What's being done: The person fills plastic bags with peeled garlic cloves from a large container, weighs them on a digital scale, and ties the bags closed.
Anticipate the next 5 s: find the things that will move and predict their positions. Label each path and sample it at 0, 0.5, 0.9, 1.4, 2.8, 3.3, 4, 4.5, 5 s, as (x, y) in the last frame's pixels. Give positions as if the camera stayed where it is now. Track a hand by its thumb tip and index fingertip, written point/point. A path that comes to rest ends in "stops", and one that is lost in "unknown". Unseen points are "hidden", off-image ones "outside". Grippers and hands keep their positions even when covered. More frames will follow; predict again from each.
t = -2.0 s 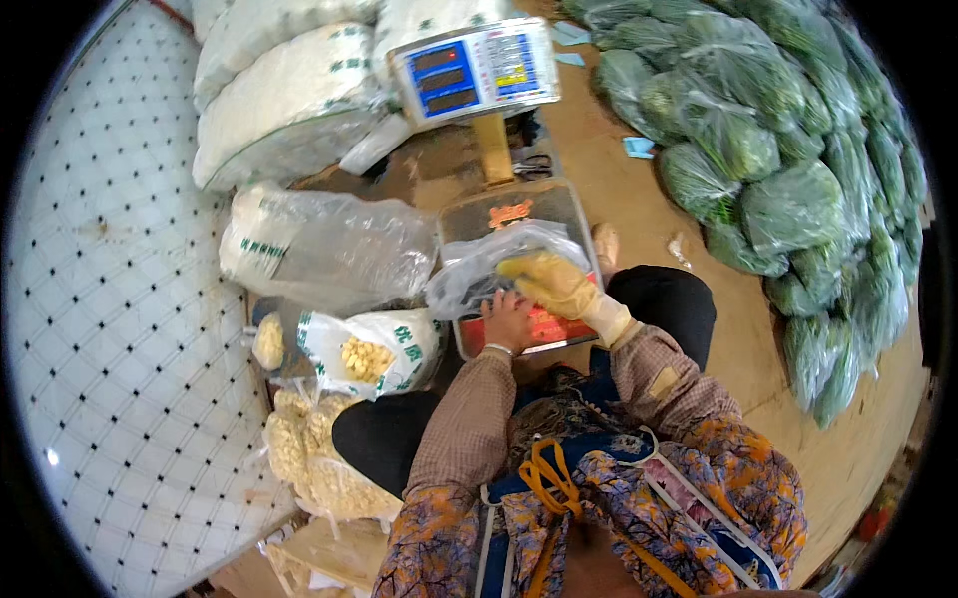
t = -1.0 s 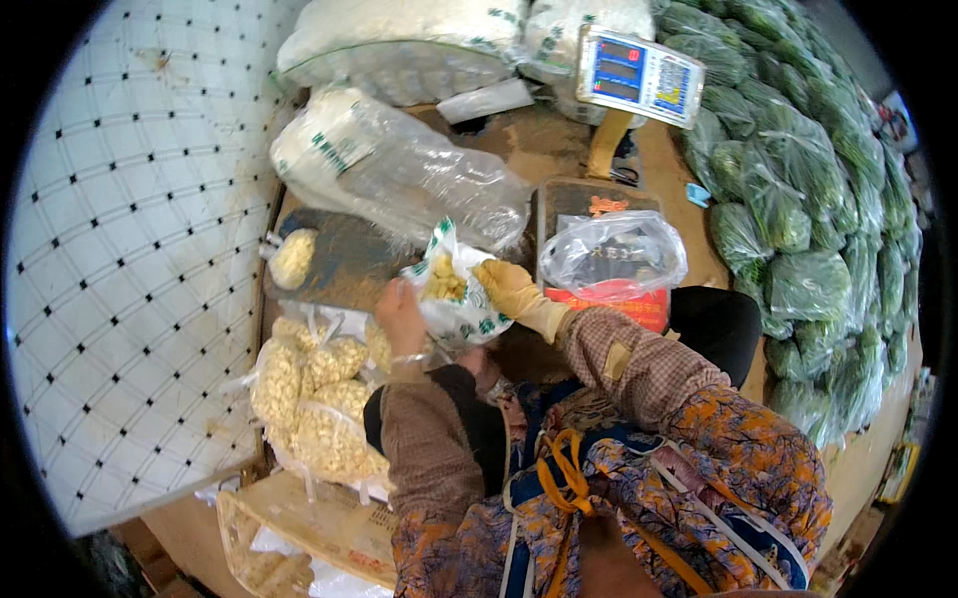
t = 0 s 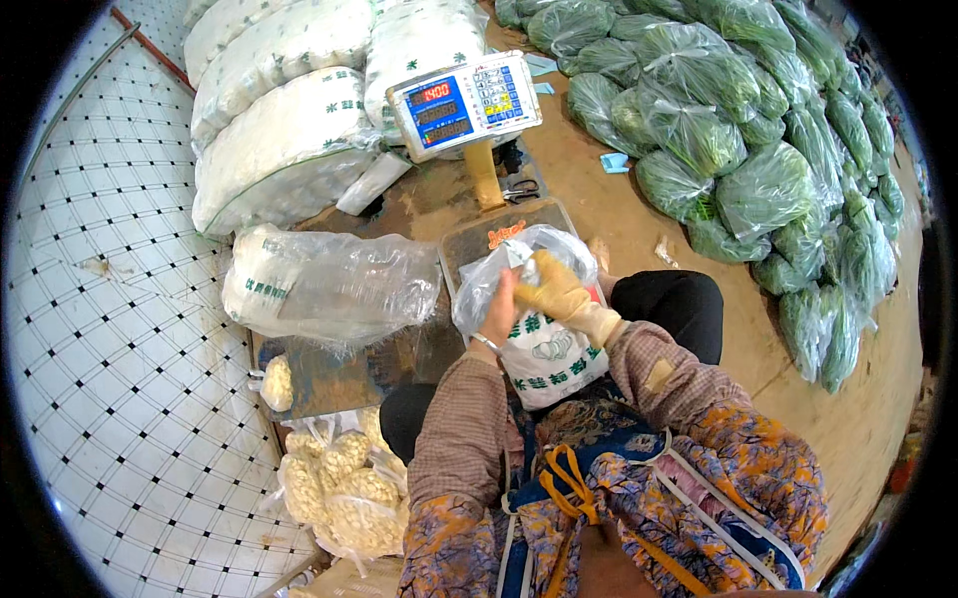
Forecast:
clear plastic bag: (516, 272) (535, 263) (516, 289) (524, 256) stops
white garlic bag with green print: (546, 341) (539, 345) (541, 323) (538, 317) (555, 318) (554, 317) (562, 325) (563, 323) (547, 327)
left hand: (510, 277)/(523, 268) (482, 284)/(477, 281) (487, 367)/(473, 355) (487, 332)/(491, 331) (502, 299)/(522, 294) (500, 287)/(522, 279) (514, 304)/(532, 309) (523, 310)/(531, 310) (517, 315)/(510, 301)
right hand: (518, 282)/(530, 262) (519, 296)/(517, 285) (563, 291)/(576, 255) (563, 285)/(561, 274) (574, 280)/(559, 293) (574, 267)/(556, 274) (576, 277)/(563, 265) (578, 289)/(565, 269) (552, 305)/(552, 283)

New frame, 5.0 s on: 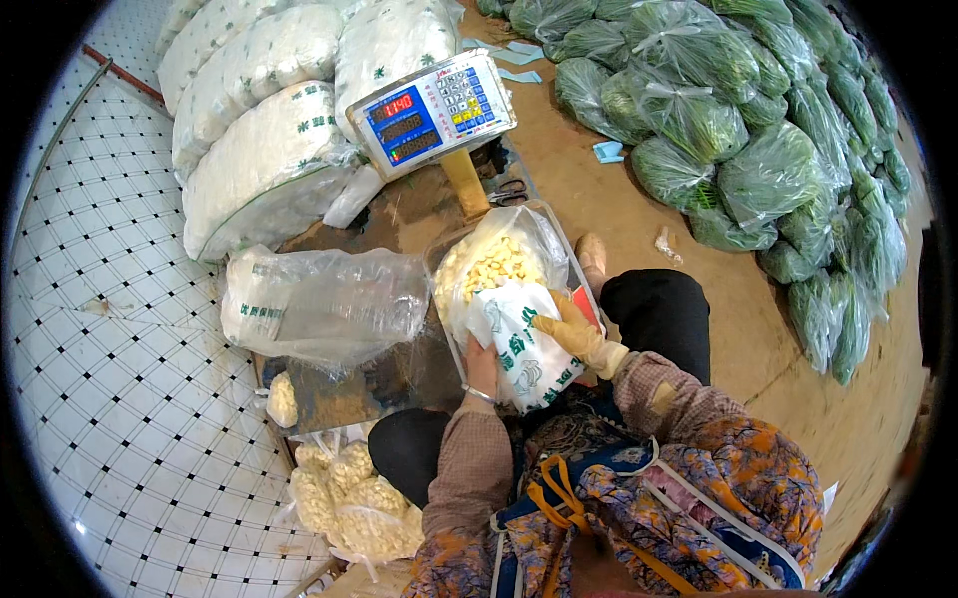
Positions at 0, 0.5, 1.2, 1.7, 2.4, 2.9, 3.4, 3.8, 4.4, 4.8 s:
white garlic bag with green print: (527, 344) (523, 356) (413, 423) (406, 384) (401, 380) (391, 384) (399, 377) (399, 376) (405, 386) (410, 385)
left hand: (497, 331)/(491, 315) (480, 327)/(485, 315) (324, 405)/(335, 365) (364, 350)/(376, 352) (372, 363)/(351, 352) (352, 377)/(348, 380) (354, 375)/(349, 375) (354, 376)/(350, 374) (353, 380)/(350, 376) (356, 374)/(354, 367)
right hand: (531, 320)/(532, 294) (542, 331)/(539, 316) (460, 411)/(457, 387) (431, 406)/(428, 386) (498, 268)/(493, 257) (476, 272)/(482, 266) (446, 297)/(434, 289) (323, 435)/(307, 425) (391, 406)/(378, 403) (509, 294)/(502, 269)

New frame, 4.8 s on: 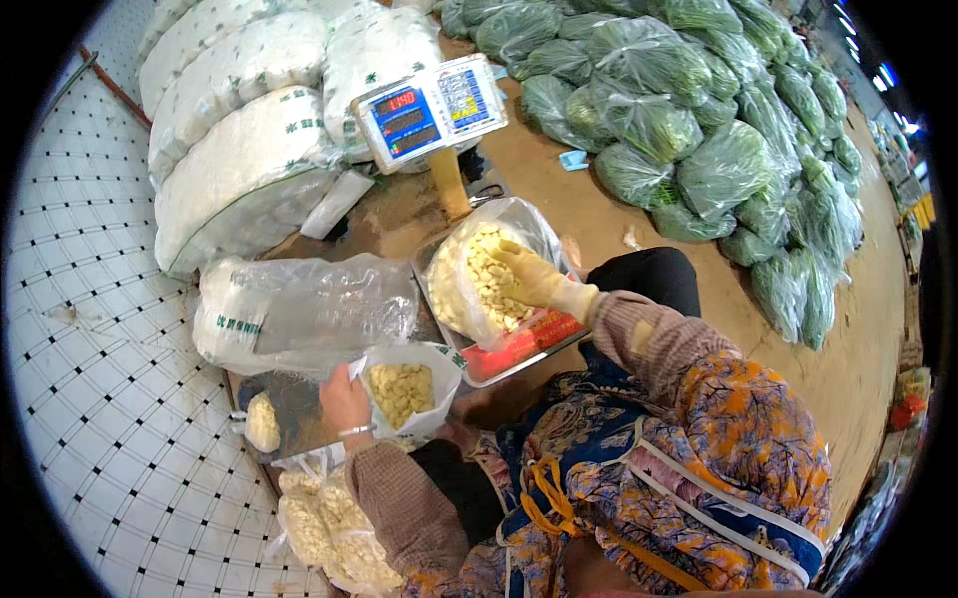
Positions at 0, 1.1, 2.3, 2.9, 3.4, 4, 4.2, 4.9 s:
clear plastic bag: (486, 274) (486, 274) (490, 273) (516, 292) (538, 322) (528, 322) (519, 324) (519, 311)
left hand: (351, 380)/(348, 373) (450, 414)/(441, 411) (476, 316)/(456, 314) (430, 317)/(425, 303) (470, 326)/(453, 308) (469, 352)/(435, 332) (477, 348)/(438, 325) (482, 359)/(441, 338)
right hand: (502, 286)/(493, 262) (419, 357)/(398, 325) (529, 251)/(540, 230) (570, 223)/(567, 217) (588, 274)/(580, 256) (564, 287)/(547, 276) (528, 308)/(513, 302) (476, 310)/(478, 307)

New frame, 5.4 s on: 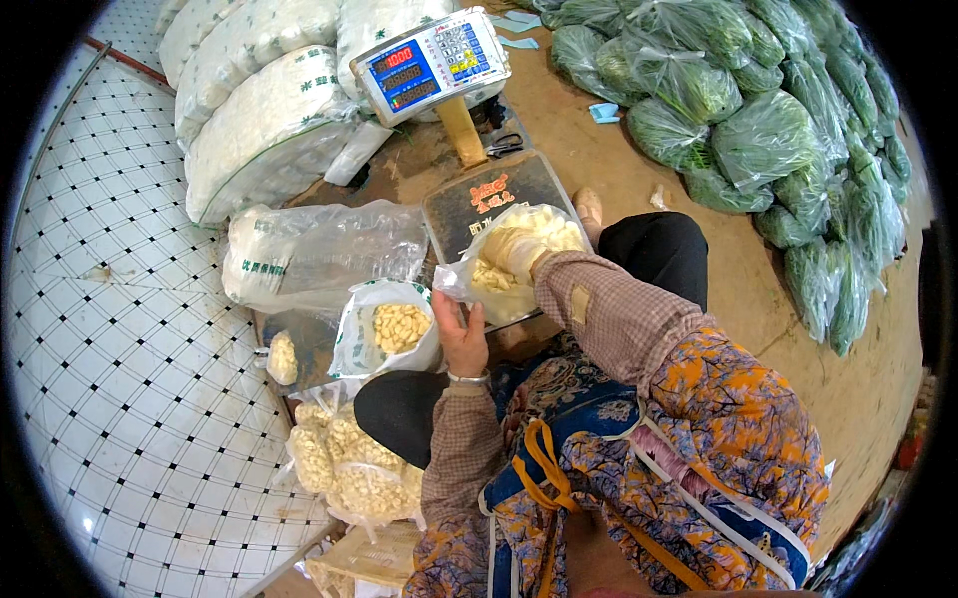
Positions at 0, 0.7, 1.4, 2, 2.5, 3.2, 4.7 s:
clear plastic bag: (512, 263) (515, 267) (504, 259) (497, 279) (479, 292) (497, 289) (493, 291)
left hand: (480, 304)/(440, 277) (480, 297)/(447, 272) (479, 268)/(482, 260) (479, 279)/(476, 274) (461, 285)/(453, 284) (448, 278)/(459, 297) (483, 313)/(487, 316)
right hand: (489, 257)/(493, 255) (505, 249)/(501, 248) (480, 276)/(475, 259) (483, 252)/(483, 245) (468, 244)/(474, 248) (520, 208)/(516, 226) (519, 230)/(523, 235)

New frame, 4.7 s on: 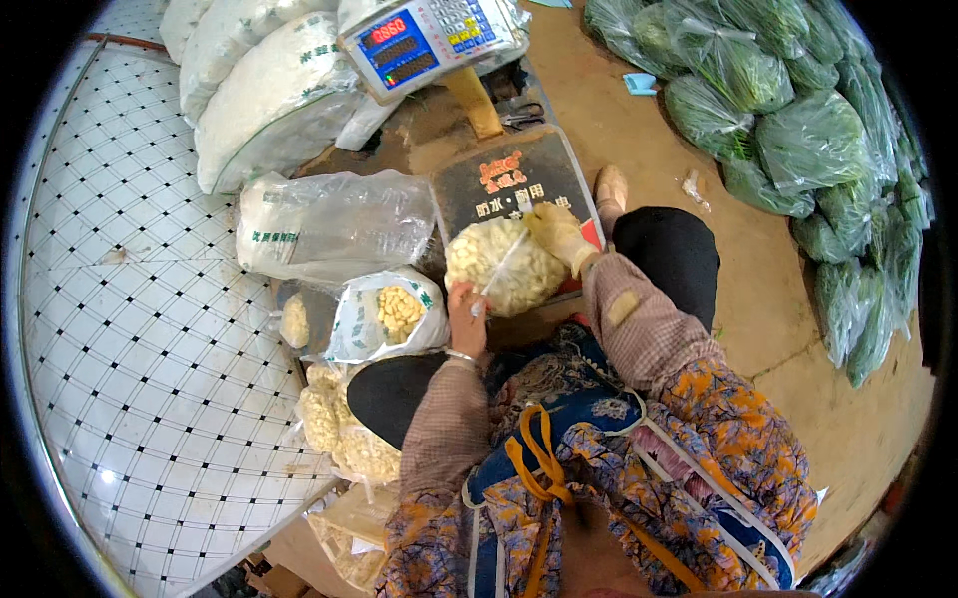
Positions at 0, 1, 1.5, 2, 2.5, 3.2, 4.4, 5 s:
clear plastic bag: (504, 266) (326, 439) (326, 407) stops
folded stack of white plastic bags: (367, 121) (367, 121) (367, 121) (367, 121) (363, 121) (358, 152) (497, 265) (497, 245)
left hand: (482, 300)/(488, 301) (300, 435)/(322, 440) (302, 388)/(300, 383) (295, 297)/(294, 295) (298, 308)/(300, 302) (344, 264)/(349, 256) (472, 296)/(478, 258) (513, 269)/(498, 237)
right hand: (528, 213)/(533, 218) (585, 205)/(571, 203) (520, 212)/(514, 208) (447, 179)/(441, 161) (402, 113)/(406, 82) (379, 137)/(386, 134) (647, 126)/(652, 126) (493, 259)/(492, 248)

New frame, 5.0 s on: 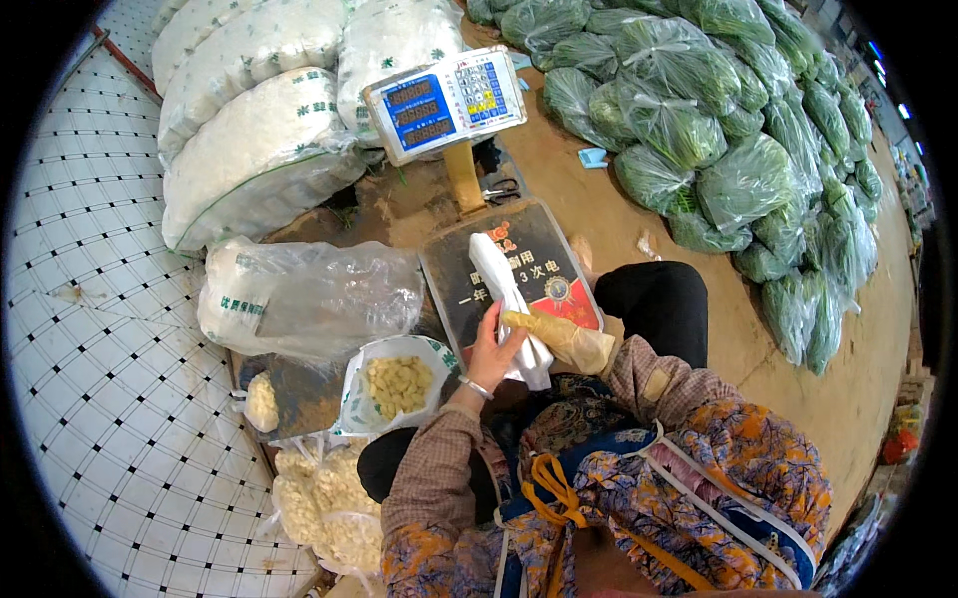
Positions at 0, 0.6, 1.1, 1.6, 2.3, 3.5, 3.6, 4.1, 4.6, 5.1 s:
folded stack of white plastic bags: (509, 306) (521, 309) (521, 308) (521, 299) (524, 304) (526, 292) (525, 290) (512, 298) stops
black-handled scissors: (501, 190) (501, 190) (501, 190) (498, 196) (555, 189) (533, 357) (532, 350) (535, 363) (531, 363) (528, 334)
left hand: (521, 330)/(500, 302) (491, 333)/(467, 316) (501, 319)/(492, 320) (479, 343)/(476, 340) (515, 329)/(508, 322) (477, 326)/(486, 317) (477, 322)/(487, 311) (470, 350)/(465, 345) (478, 352)/(476, 352) (501, 354)/(504, 347)
right hand: (513, 317)/(501, 311) (555, 317)/(543, 304) (552, 320)/(540, 301) (502, 194)/(501, 186) (557, 192)/(549, 172) (526, 363)/(511, 363) (527, 359)/(511, 357) (529, 363)/(524, 381) (538, 388)/(519, 385) (531, 329)/(516, 339)

